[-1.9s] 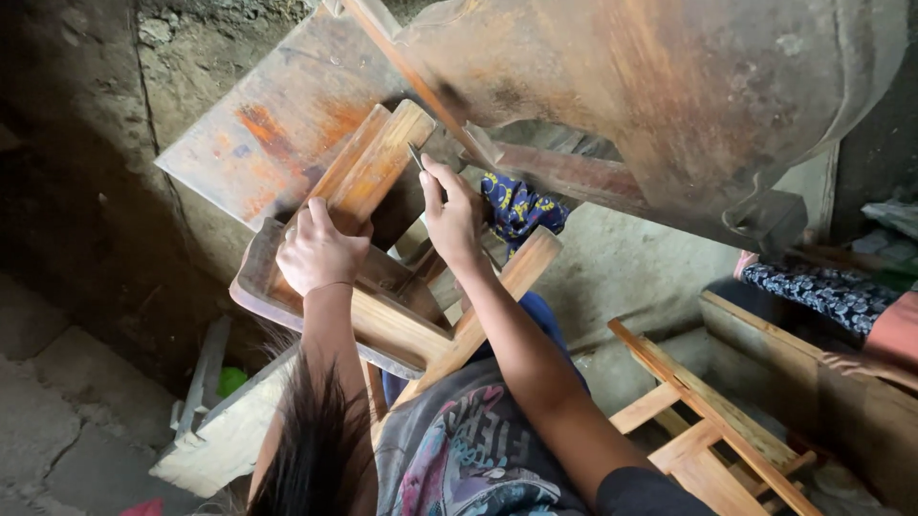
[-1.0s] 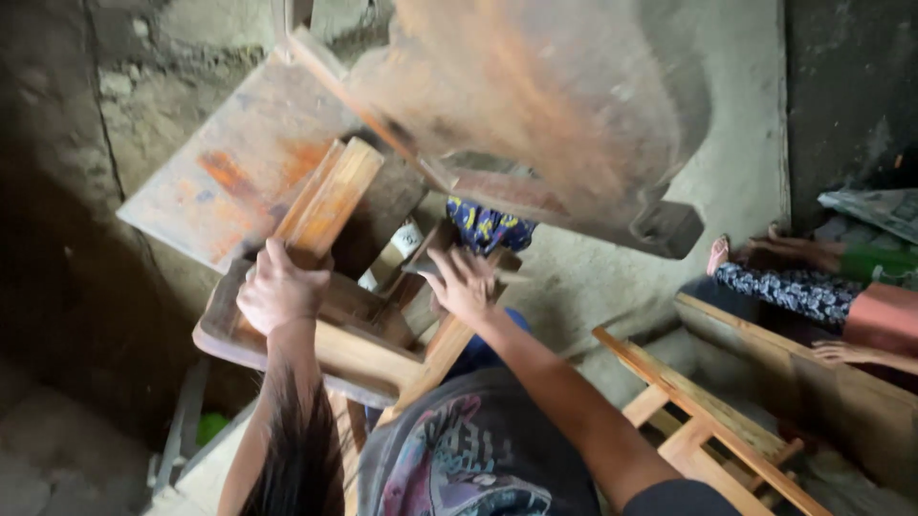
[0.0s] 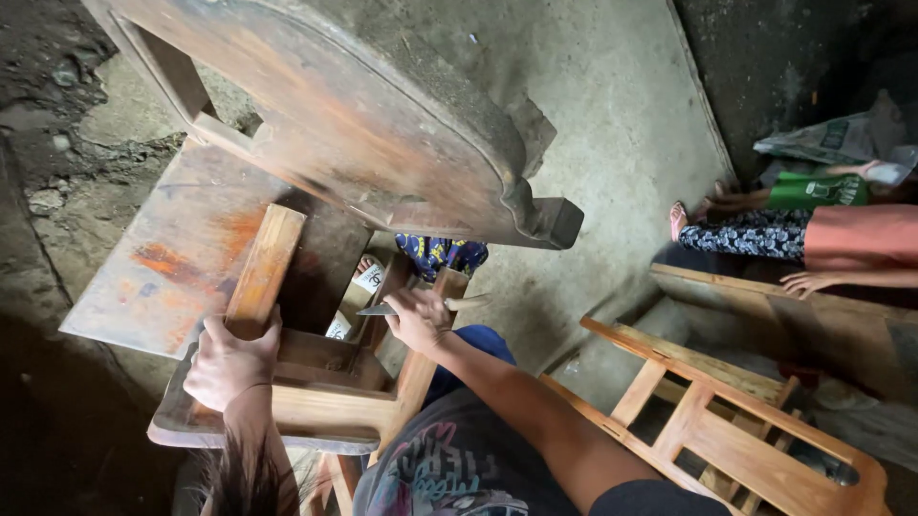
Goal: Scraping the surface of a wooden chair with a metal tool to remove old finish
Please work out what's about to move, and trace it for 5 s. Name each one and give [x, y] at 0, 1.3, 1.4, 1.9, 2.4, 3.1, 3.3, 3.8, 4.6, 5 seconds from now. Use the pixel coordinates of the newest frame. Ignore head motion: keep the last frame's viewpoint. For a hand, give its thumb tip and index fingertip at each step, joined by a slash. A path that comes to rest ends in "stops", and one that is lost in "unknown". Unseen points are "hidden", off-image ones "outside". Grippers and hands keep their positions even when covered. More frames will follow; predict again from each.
metal scraping knife with wooden handle: [377, 310] [379, 311] [379, 311] [379, 310] [381, 311] [299, 231] [284, 222] stops
right hand: [388, 307]/[391, 305] [388, 308]/[392, 307] [390, 305]/[392, 306] [390, 308]/[392, 307] [389, 309]/[392, 307] [310, 239]/[317, 241] [295, 232]/[311, 235] [283, 232]/[305, 240] stops

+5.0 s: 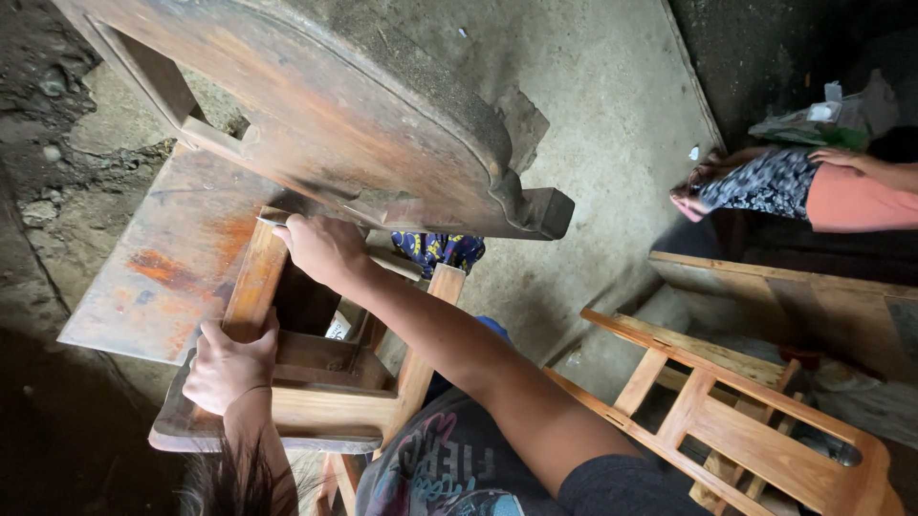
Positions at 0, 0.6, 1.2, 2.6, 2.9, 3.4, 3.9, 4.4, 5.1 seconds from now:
metal scraping knife with wooden handle: [273, 222] [272, 223] [272, 223] [280, 216] [289, 207] [293, 231] stops
left hand: [275, 313]/[226, 333] [277, 316]/[226, 335] [274, 320]/[226, 334] [273, 327]/[230, 338] [264, 334]/[226, 334] stops
right hand: [279, 236]/[297, 242] [281, 233]/[298, 240] [280, 234]/[297, 240] [287, 237]/[304, 250] [293, 215]/[314, 223] [298, 239]/[321, 243] [299, 244]/[327, 249] stops

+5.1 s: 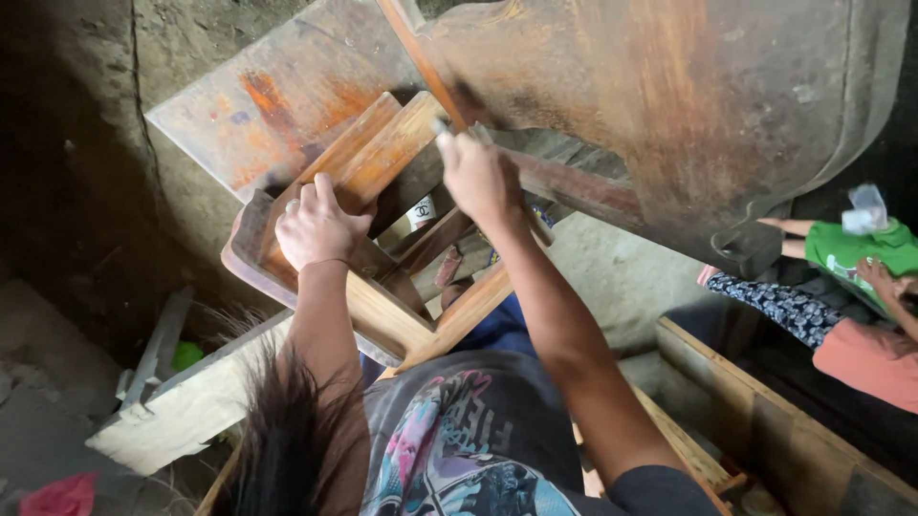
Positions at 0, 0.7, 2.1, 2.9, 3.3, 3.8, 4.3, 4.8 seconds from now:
metal scraping knife with wooden handle: [440, 128] [446, 127] [442, 122] [421, 126] [428, 116] [429, 132] [426, 133] [432, 124]
right hand: [442, 142]/[455, 163] [445, 136]/[459, 160] [437, 138]/[452, 161] [420, 140]/[436, 157] [429, 130]/[444, 150] [429, 142]/[449, 161] [426, 150]/[438, 164] [430, 140]/[441, 156]

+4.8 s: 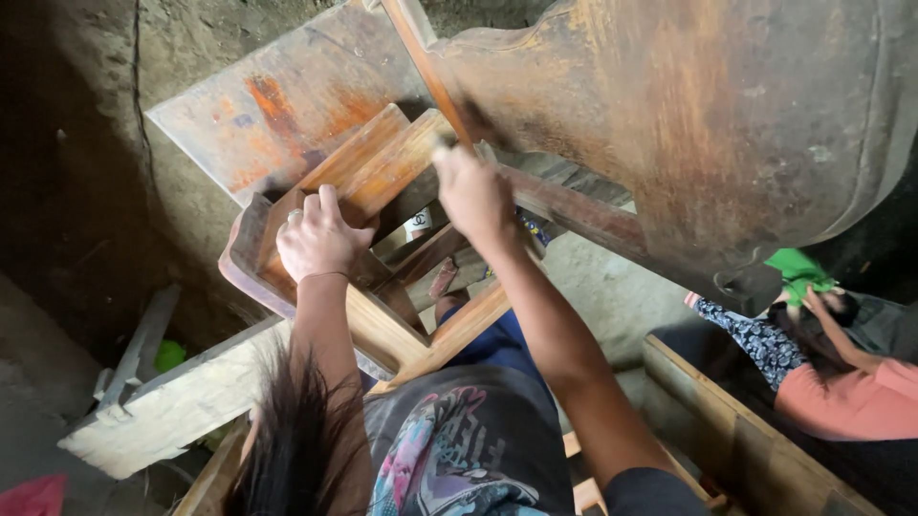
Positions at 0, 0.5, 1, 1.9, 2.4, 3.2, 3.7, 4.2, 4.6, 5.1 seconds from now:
metal scraping knife with wooden handle: [440, 143] [450, 140] [451, 139] [451, 153] [449, 157] [449, 154] [475, 136] [458, 139] [458, 139] [444, 153]
left hand: [353, 229]/[330, 206] [354, 228]/[330, 204] [353, 229]/[329, 205] [354, 229]/[334, 205] [353, 229]/[333, 207] [353, 231]/[333, 207] [352, 231]/[331, 206] [350, 228]/[331, 207] [351, 230]/[333, 206] [357, 224]/[326, 188]
right hand: [437, 160]/[448, 175] [449, 152]/[457, 164] [446, 154]/[457, 178] [449, 168]/[461, 191] [448, 173]/[467, 194] [450, 168]/[466, 189] [472, 154]/[481, 177] [460, 150]/[472, 168] [459, 150]/[470, 166] [445, 162]/[462, 183]

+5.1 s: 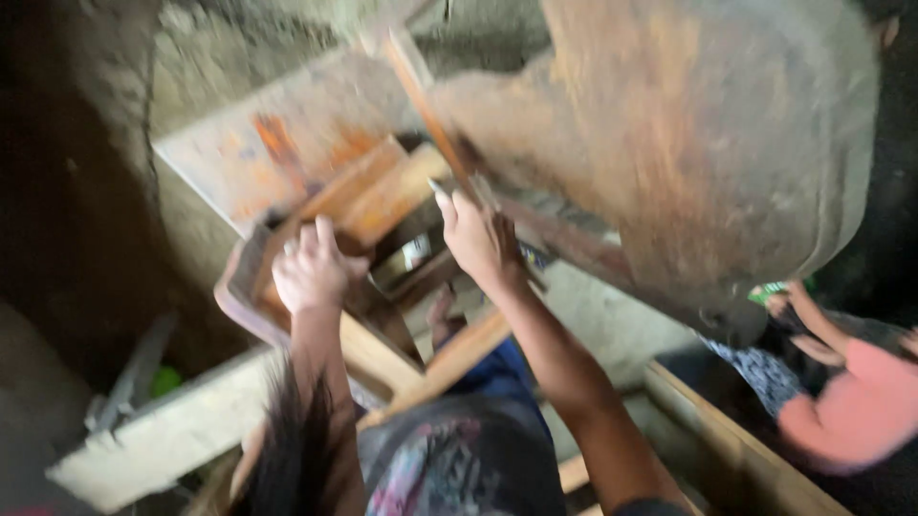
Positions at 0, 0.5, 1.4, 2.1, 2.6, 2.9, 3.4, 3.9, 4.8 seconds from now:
left hand: [355, 256]/[324, 223] [352, 257]/[328, 235] [356, 254]/[329, 239] stops
right hand: [438, 197]/[456, 216] [435, 209]/[452, 225] [429, 210]/[444, 229] [434, 209]/[446, 227] [433, 212]/[449, 236] [447, 199]/[459, 222] [434, 211]/[445, 230] [440, 206]/[449, 230] [453, 194]/[456, 223]

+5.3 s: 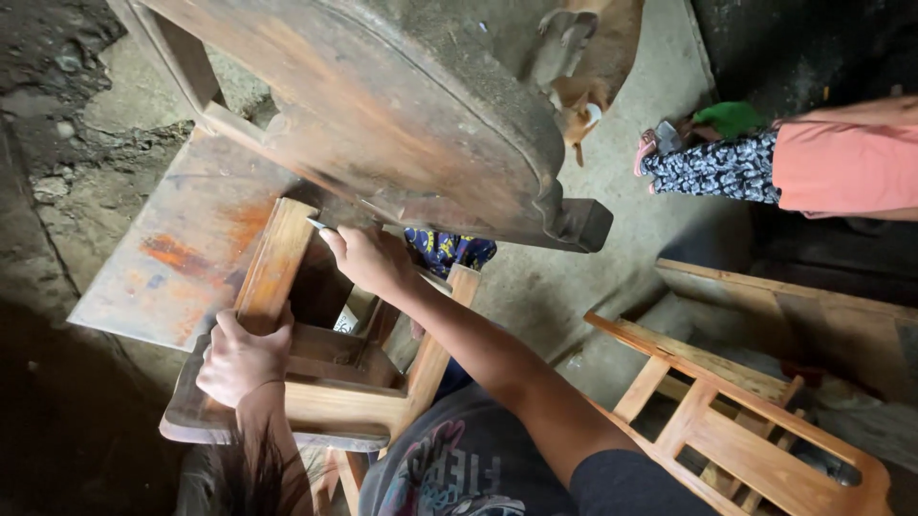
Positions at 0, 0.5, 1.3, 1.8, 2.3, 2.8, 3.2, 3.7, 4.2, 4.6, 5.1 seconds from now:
metal scraping knife with wooden handle: [318, 225] [319, 226] [320, 199] [315, 206] [316, 217] [309, 223] [301, 201] [279, 244] [316, 234] [298, 280] [319, 239]
right hand: [324, 234]/[347, 252] [324, 234]/[347, 248] [326, 212]/[344, 227] [321, 215]/[338, 223] [320, 233]/[336, 240] [309, 241]/[322, 248] [306, 207]/[329, 216] [287, 261]/[312, 260] [320, 256]/[325, 251] [312, 286]/[321, 278] [322, 251]/[338, 259]

